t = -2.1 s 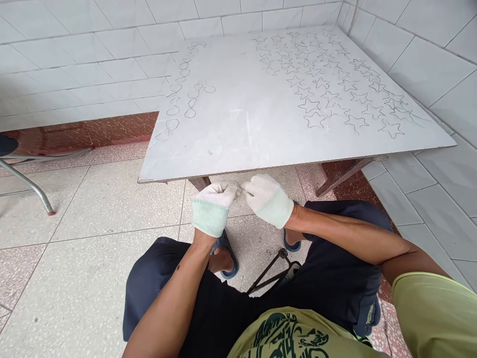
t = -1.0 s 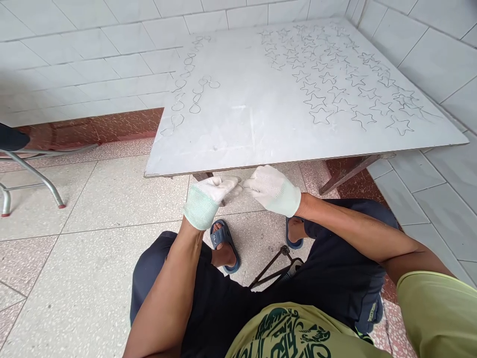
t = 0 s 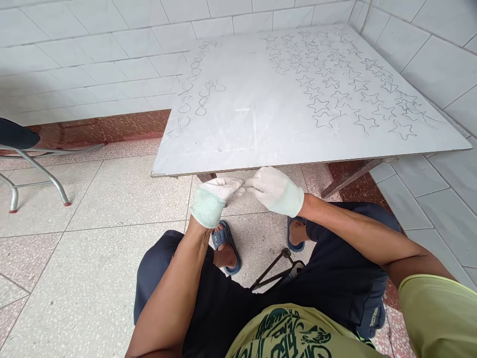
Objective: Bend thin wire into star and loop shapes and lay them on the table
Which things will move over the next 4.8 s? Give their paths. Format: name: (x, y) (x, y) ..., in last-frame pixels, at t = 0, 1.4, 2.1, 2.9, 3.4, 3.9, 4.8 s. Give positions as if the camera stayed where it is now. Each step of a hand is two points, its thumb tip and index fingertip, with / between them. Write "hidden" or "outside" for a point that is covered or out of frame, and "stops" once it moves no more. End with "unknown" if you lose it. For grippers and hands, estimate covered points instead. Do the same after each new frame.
thin metal wire: (244, 185) (248, 184) (246, 172) (241, 165) (234, 170) (234, 178) (238, 180)
right hand: (248, 190)/(250, 193) (259, 185)/(259, 188) (256, 166)/(263, 175) (260, 148)/(261, 158) (243, 177)/(245, 180) (246, 186)/(232, 178) (255, 184)/(242, 183)

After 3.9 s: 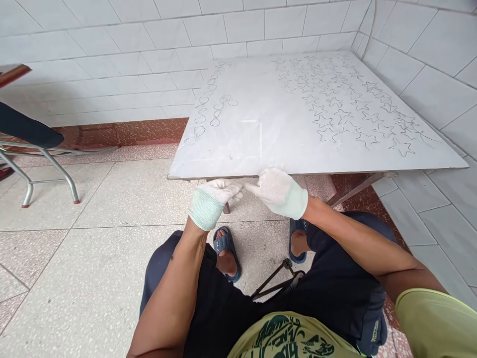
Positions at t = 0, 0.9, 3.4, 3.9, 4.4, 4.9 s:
right hand: (253, 191)/(240, 184) (261, 190)/(249, 189) (256, 190)/(265, 195) (252, 182)/(260, 191) (248, 173)/(255, 186) (246, 177)/(248, 184)

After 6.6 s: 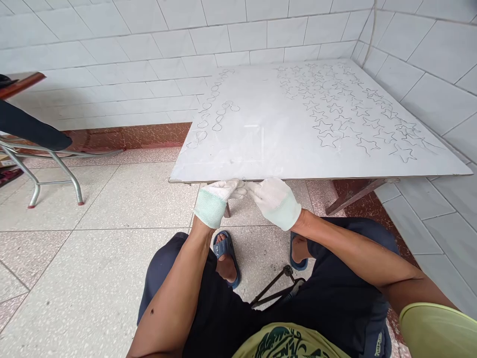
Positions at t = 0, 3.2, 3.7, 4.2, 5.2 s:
thin metal wire: (244, 183) (247, 187) (248, 189) (253, 194) (251, 185)
left hand: (243, 178)/(242, 186) (245, 192)/(239, 201) unknown
right hand: (251, 191)/(249, 188) (251, 193)/(248, 193) (249, 190)/(249, 196) (255, 196)/(258, 204) (255, 188)/(258, 197)

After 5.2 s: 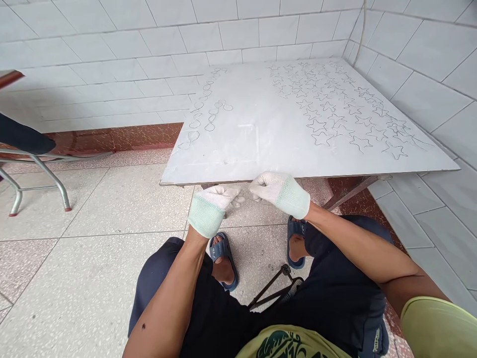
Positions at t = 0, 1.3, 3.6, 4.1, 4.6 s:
thin metal wire: (245, 186) (244, 197) (248, 197) (246, 196) (243, 193)
right hand: (250, 190)/(253, 199) (251, 202)/(256, 208) (250, 199)/(253, 207) (251, 202)/(250, 205) (251, 197)/(250, 201)

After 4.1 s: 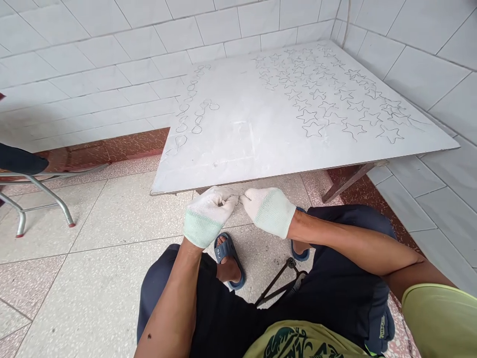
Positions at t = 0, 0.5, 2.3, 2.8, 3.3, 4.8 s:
thin metal wire: (240, 197) (236, 194) (247, 189) (245, 192) (242, 193) (244, 199)
right hand: (246, 203)/(246, 205) (244, 198)/(245, 201) (251, 180)/(258, 191) (241, 185)/(257, 200) (240, 197)/(252, 204) (244, 206)/(247, 215)

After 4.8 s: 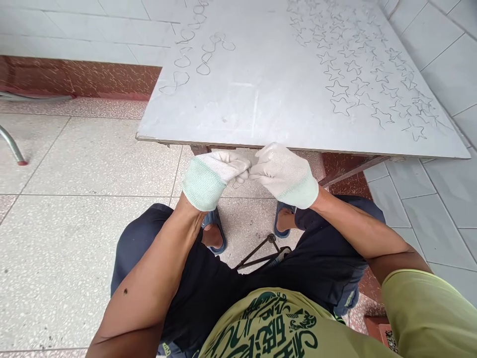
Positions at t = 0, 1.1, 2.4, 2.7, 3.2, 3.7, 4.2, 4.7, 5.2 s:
thin metal wire: (250, 166) (247, 155) (248, 159) (248, 159) (243, 155) (252, 158) (255, 160) (251, 155) (257, 149)
left hand: (253, 162)/(245, 171) (243, 148)/(234, 157) (247, 154)/(241, 162) (247, 152)/(243, 160) (230, 135)/(241, 152) unknown
right hand: (249, 174)/(248, 185) (259, 156)/(267, 175) (258, 159)/(268, 176) (256, 162)/(267, 179) (258, 160)/(266, 176) (258, 155)/(263, 170) (259, 157)/(263, 170) (258, 154)/(265, 168) (264, 141)/(268, 160)

